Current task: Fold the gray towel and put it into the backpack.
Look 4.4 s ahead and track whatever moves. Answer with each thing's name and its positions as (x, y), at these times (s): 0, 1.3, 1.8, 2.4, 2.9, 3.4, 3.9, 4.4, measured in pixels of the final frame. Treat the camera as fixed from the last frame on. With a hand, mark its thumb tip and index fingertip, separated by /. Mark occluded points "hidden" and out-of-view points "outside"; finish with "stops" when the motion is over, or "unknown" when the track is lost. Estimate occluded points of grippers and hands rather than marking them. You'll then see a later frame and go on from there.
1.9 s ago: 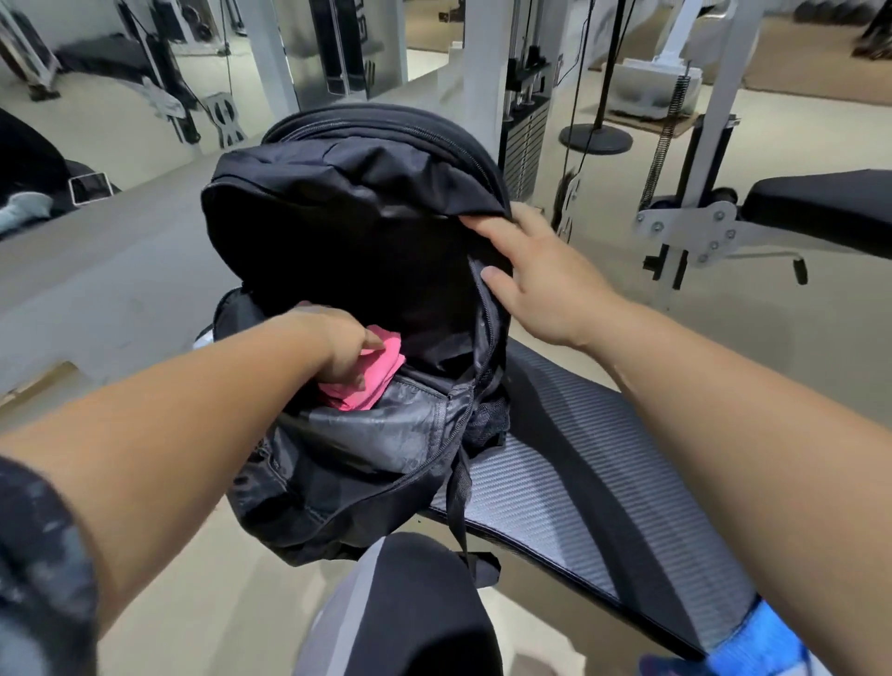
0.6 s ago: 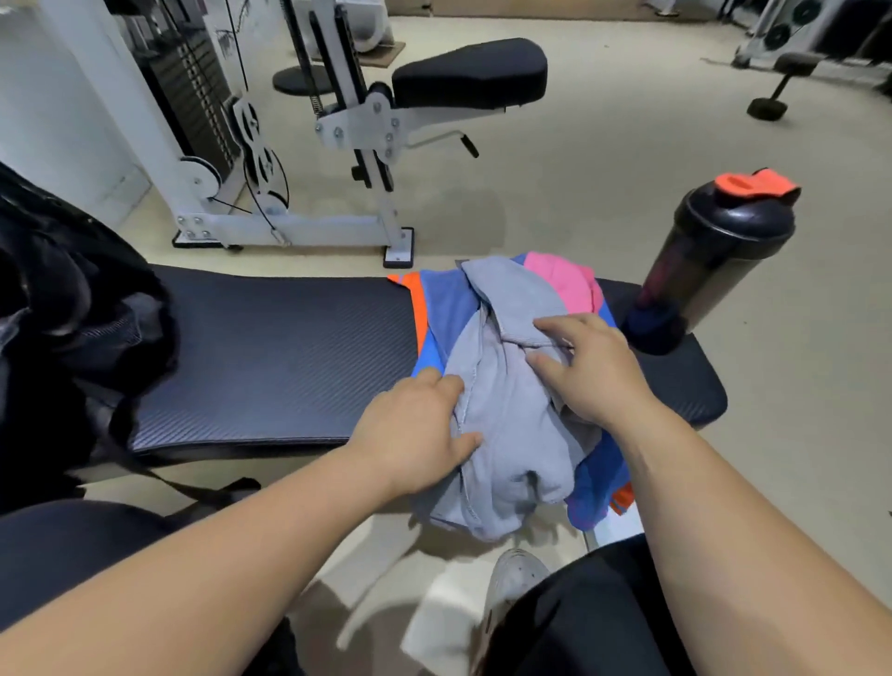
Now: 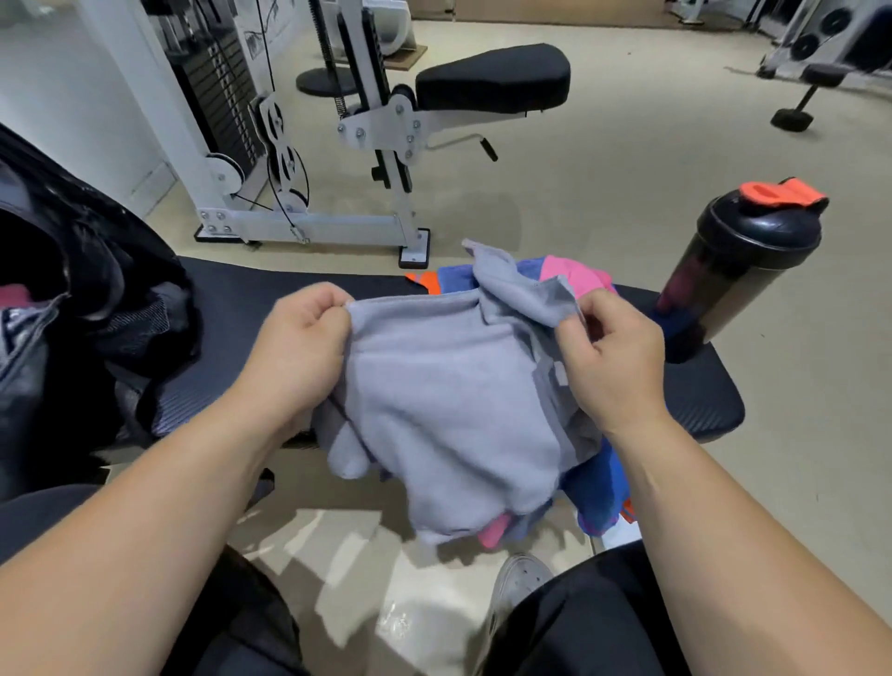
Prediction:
gray towel: (453, 404) (354, 421) (376, 444) (330, 420) (315, 484) (402, 404) (452, 359) (461, 356)
left hand: (339, 323)/(354, 332) (357, 339)/(354, 299) (383, 338)/(369, 359) (329, 294)/(307, 321) (316, 374)/(283, 385) (380, 339)/(341, 352) (449, 247)/(419, 258) (456, 246)/(440, 244)
right hand: (574, 320)/(588, 339) (434, 325)/(456, 324) (466, 351)/(473, 348) (467, 404)/(513, 393) (470, 503)/(481, 491) (543, 352)/(545, 354) (579, 255)/(585, 244) (552, 260)/(557, 237)

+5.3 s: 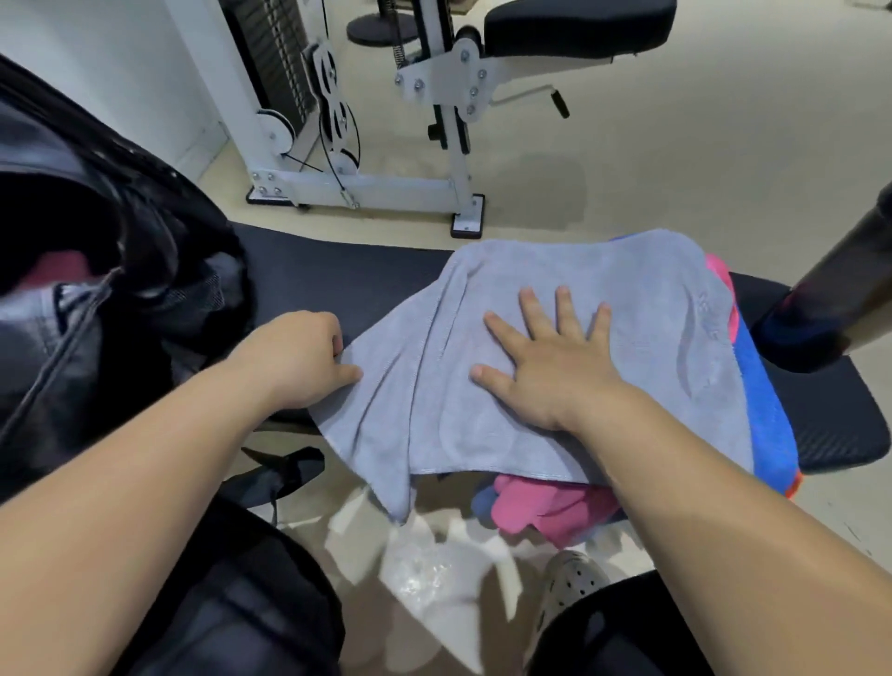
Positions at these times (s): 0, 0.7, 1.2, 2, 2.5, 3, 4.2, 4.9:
gray towel: (551, 355) (554, 349) (564, 355) (456, 356) (421, 351) (543, 344) (592, 346) (587, 350)
left hand: (360, 368)/(331, 358) (393, 289)/(402, 256) (420, 386)/(397, 388) (255, 315)/(228, 342) (274, 324)/(259, 306) (497, 342)/(510, 315) (452, 396)/(418, 379) (429, 408)/(452, 402)
right hand: (472, 362)/(489, 304) (399, 342)/(403, 268) (466, 291)/(460, 296) (402, 215)/(376, 205) (342, 194)/(318, 186) (525, 189)/(503, 173) (433, 310)/(441, 285) (446, 281)/(454, 272)

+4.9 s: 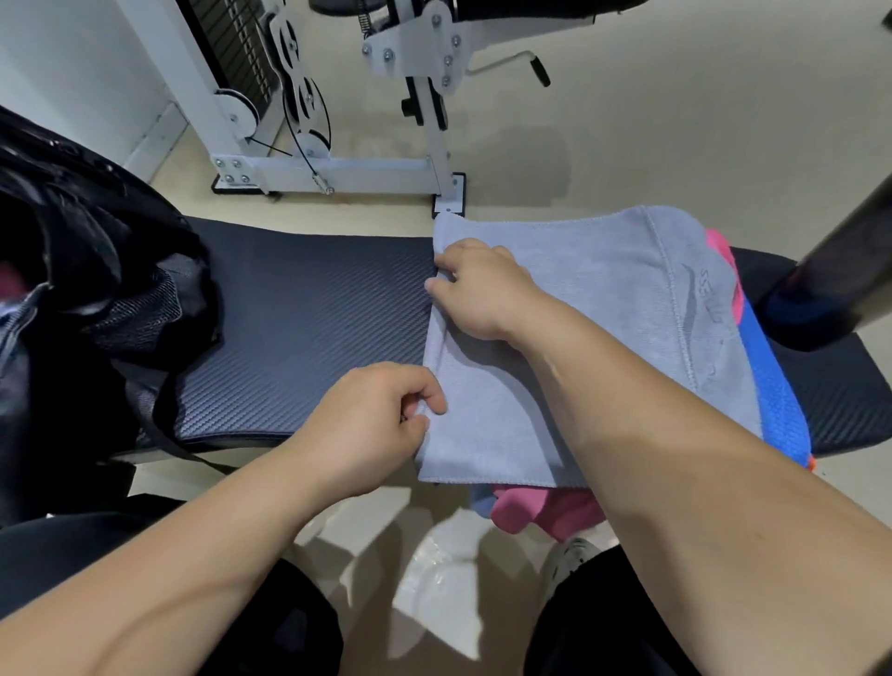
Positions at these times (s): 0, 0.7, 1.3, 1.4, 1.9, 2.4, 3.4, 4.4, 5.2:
gray towel: (585, 342) (410, 339) (383, 340) (383, 346) (382, 347) (396, 319) (410, 343) (414, 381) (420, 384)
left hand: (419, 415)/(443, 408) (238, 377)/(257, 365) (471, 402)/(432, 408) (500, 420)/(449, 422) (462, 448)/(454, 420) (458, 392)/(470, 377) (568, 428)/(567, 430) (389, 339)/(362, 283) (334, 277)/(314, 260)
right hand: (429, 273)/(437, 262) (238, 302)/(257, 265) (467, 297)/(473, 279) (465, 313)/(467, 290) (428, 298)/(447, 281) (438, 250)/(460, 224) (504, 291)/(528, 265) (424, 347)/(455, 279) (504, 256)/(511, 260)

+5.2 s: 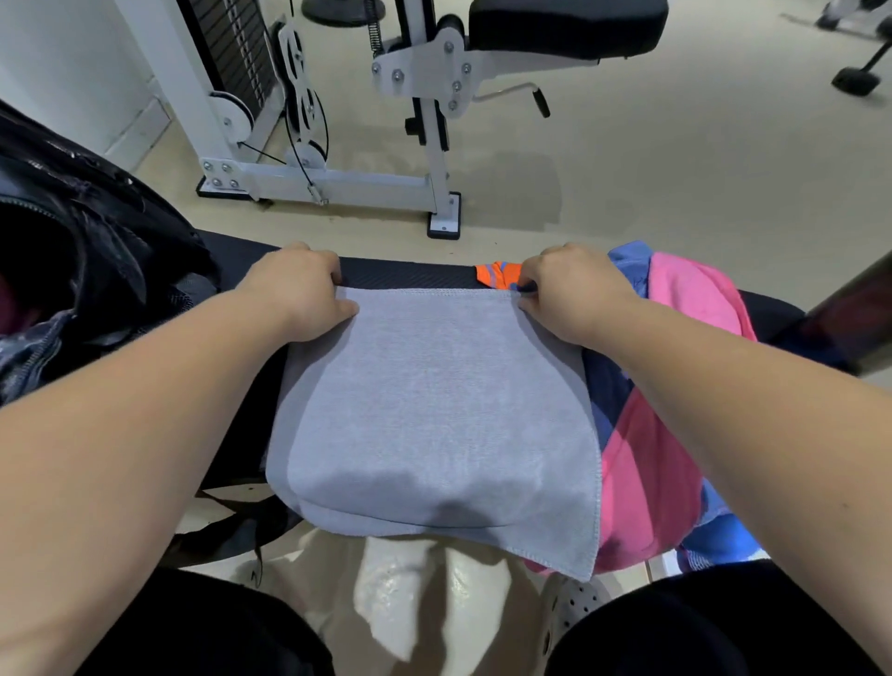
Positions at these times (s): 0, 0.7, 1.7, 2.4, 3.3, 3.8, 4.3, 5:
gray towel: (439, 415) (442, 403) (458, 373) (467, 380) (452, 373) (449, 373) (433, 373) (492, 370)
left hand: (355, 302)/(332, 283) (331, 268)/(324, 267) (308, 381)/(290, 383) (318, 435)/(304, 445) (387, 385)/(353, 324) (355, 381)/(349, 334) (321, 374)/(337, 318) (477, 339)/(490, 276)
right hand: (528, 289)/(533, 292) (563, 272)/(556, 268) (598, 374)/(616, 371) (586, 445)/(618, 436) (466, 395)/(497, 313) (415, 387)/(439, 318) (396, 383)/(426, 313) (531, 362)/(534, 349)

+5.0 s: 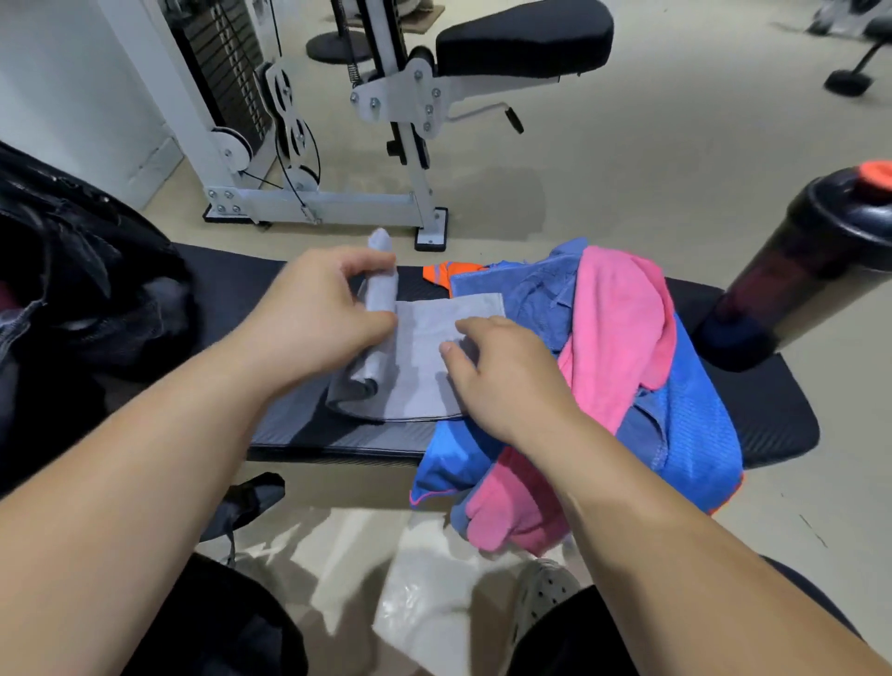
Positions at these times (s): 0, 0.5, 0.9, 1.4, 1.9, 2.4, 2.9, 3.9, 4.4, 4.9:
gray towel: (411, 348) (448, 357) (456, 350) (446, 356) (395, 369) (394, 377) (370, 390) (376, 345) (376, 387) (372, 389)
left hand: (387, 318)/(402, 264) (488, 347)/(480, 319) (487, 357)/(470, 301) (478, 390)/(463, 316) (360, 390)/(337, 324) (355, 385)/(343, 372) (357, 385)/(349, 316) (334, 332)/(337, 315) (344, 431)/(347, 366) (364, 425)/(328, 402)
right hand: (447, 341)/(460, 332) (504, 347)/(477, 291) (502, 354)/(509, 363) (471, 349)/(467, 319) (424, 392)/(441, 365) (427, 355)/(436, 357) (381, 345)/(381, 283) (405, 325)/(410, 307) (417, 422)/(397, 366) (390, 428)/(398, 402)

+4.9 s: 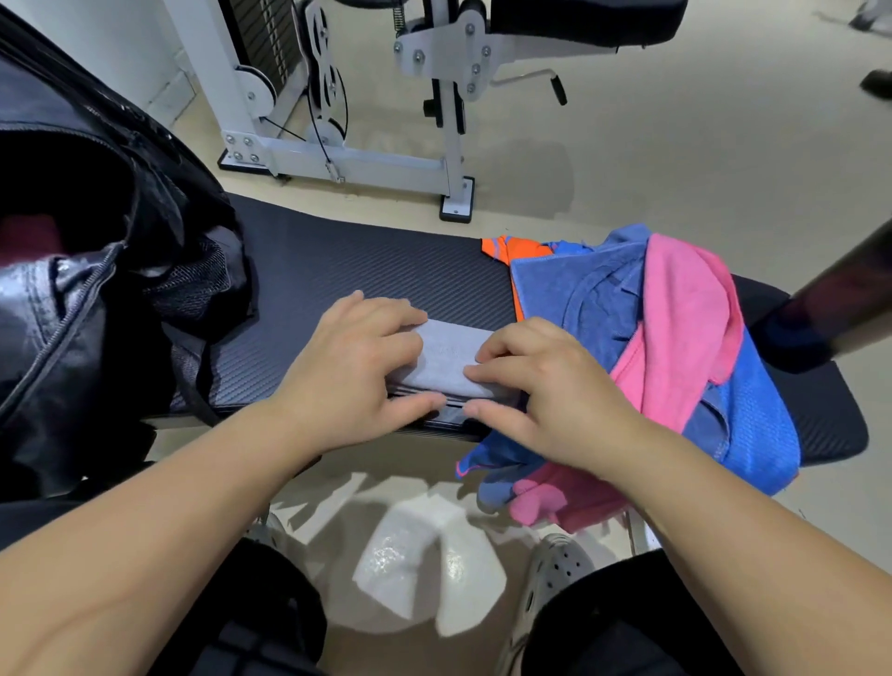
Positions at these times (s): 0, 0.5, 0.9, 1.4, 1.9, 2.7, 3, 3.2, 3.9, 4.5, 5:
gray towel: (446, 362) (438, 371) (434, 372) (458, 371) (440, 354) outside outside outside (16, 257) (44, 277) (42, 274)
black backpack: (109, 265) (109, 265) (109, 265) (109, 265) (109, 265) (109, 265) outside outside outside outside outside
left hand: (436, 398)/(399, 372) (440, 429)/(433, 334) (433, 329)/(433, 271) (437, 352)/(440, 298) (439, 363)/(443, 254) outside outside outside (25, 305)/(52, 241) (32, 304)/(61, 264) (27, 320)/(47, 239)
right hand: (467, 403)/(470, 378) (460, 316)/(460, 292) (455, 339)/(462, 299) (471, 346)/(515, 354) (457, 308)/(465, 267) outside outside outside outside outside outside

